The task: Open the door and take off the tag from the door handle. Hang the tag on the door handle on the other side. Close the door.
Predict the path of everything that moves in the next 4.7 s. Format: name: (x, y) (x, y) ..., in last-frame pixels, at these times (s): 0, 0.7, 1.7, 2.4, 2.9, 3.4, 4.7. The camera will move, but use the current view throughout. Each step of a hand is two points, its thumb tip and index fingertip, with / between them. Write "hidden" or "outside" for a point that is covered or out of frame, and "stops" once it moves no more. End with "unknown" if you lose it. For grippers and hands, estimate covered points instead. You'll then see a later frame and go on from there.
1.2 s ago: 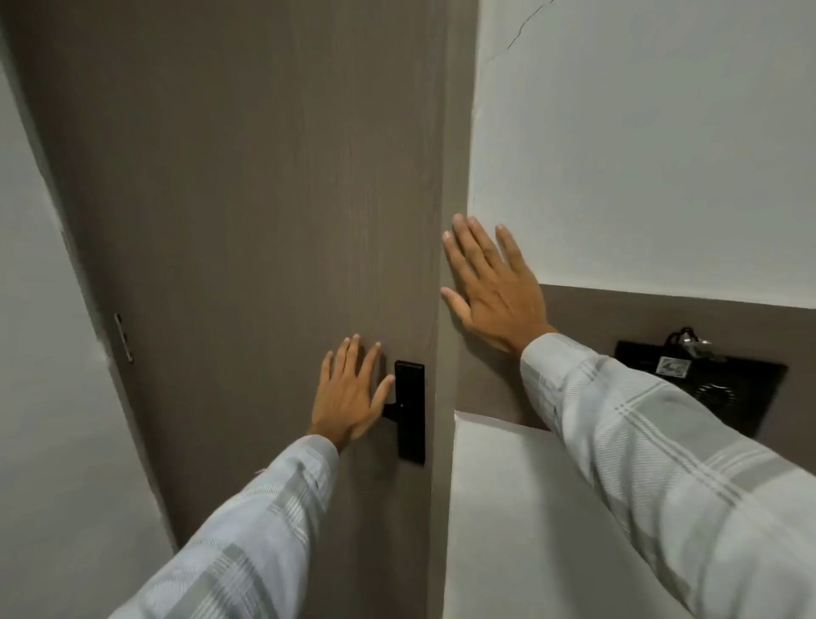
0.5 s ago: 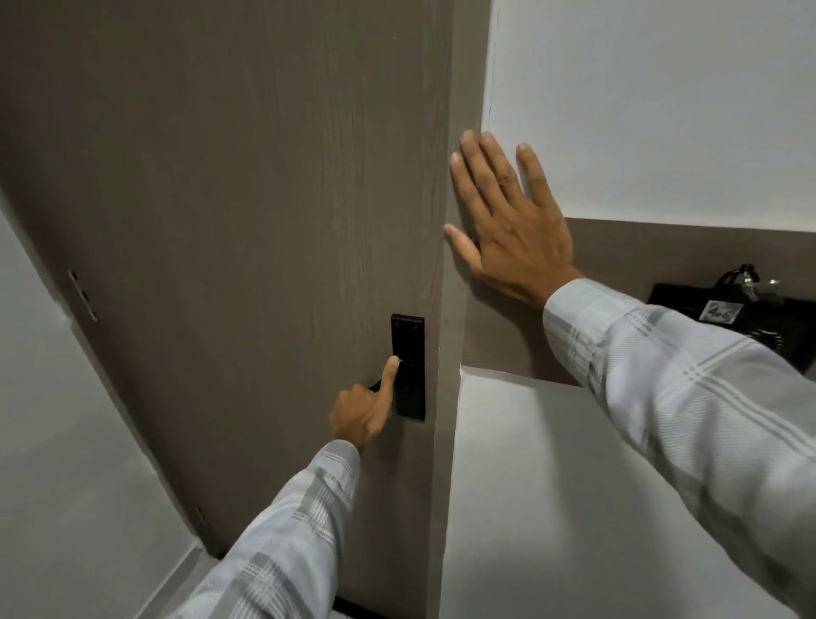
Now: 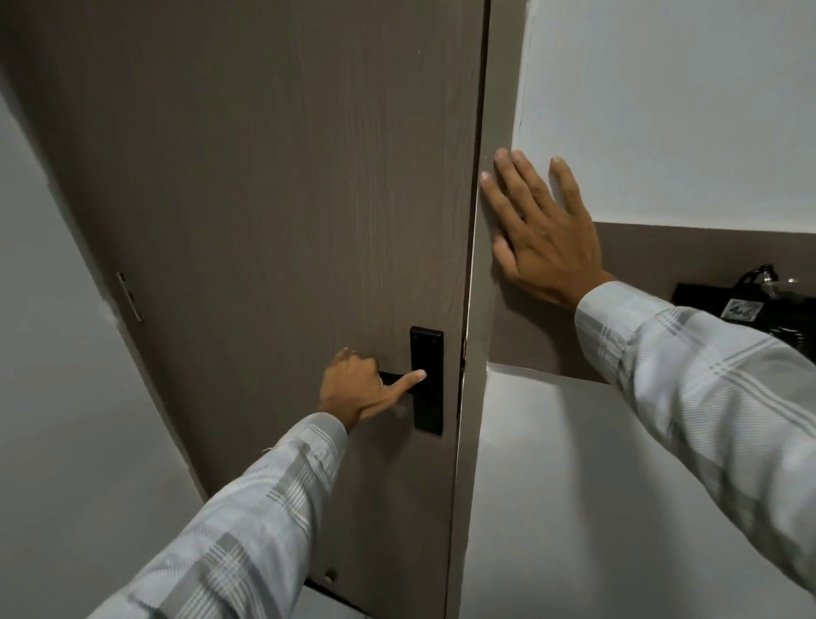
brown wooden door with black handle: (293, 255) (296, 274) (248, 335) (312, 402) hidden hidden (211, 339)
white do-not-disturb tag: hidden (448, 421) (354, 483) (611, 577) outside outside hidden
left hand: (421, 374)/(364, 398) (376, 392)/(328, 441) (378, 476)/(272, 415) (609, 583)/(612, 600) outside outside (332, 537)/(284, 460)
right hand: (496, 229)/(491, 164) (487, 319)/(472, 279) (378, 474)/(385, 482) (636, 617)/outside outside outside (403, 425)/(392, 363)

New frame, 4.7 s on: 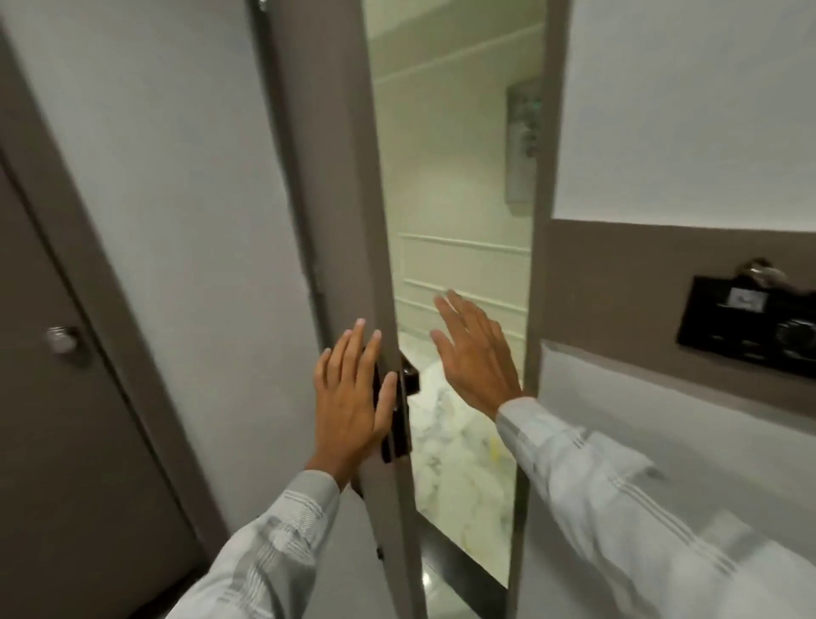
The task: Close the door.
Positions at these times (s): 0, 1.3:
brown wooden door with black handle: (354, 281) (412, 239)
left hand: (388, 372)/(374, 331) (494, 326)/(487, 296)
right hand: (438, 333)/(439, 299) (507, 249)/(509, 211)

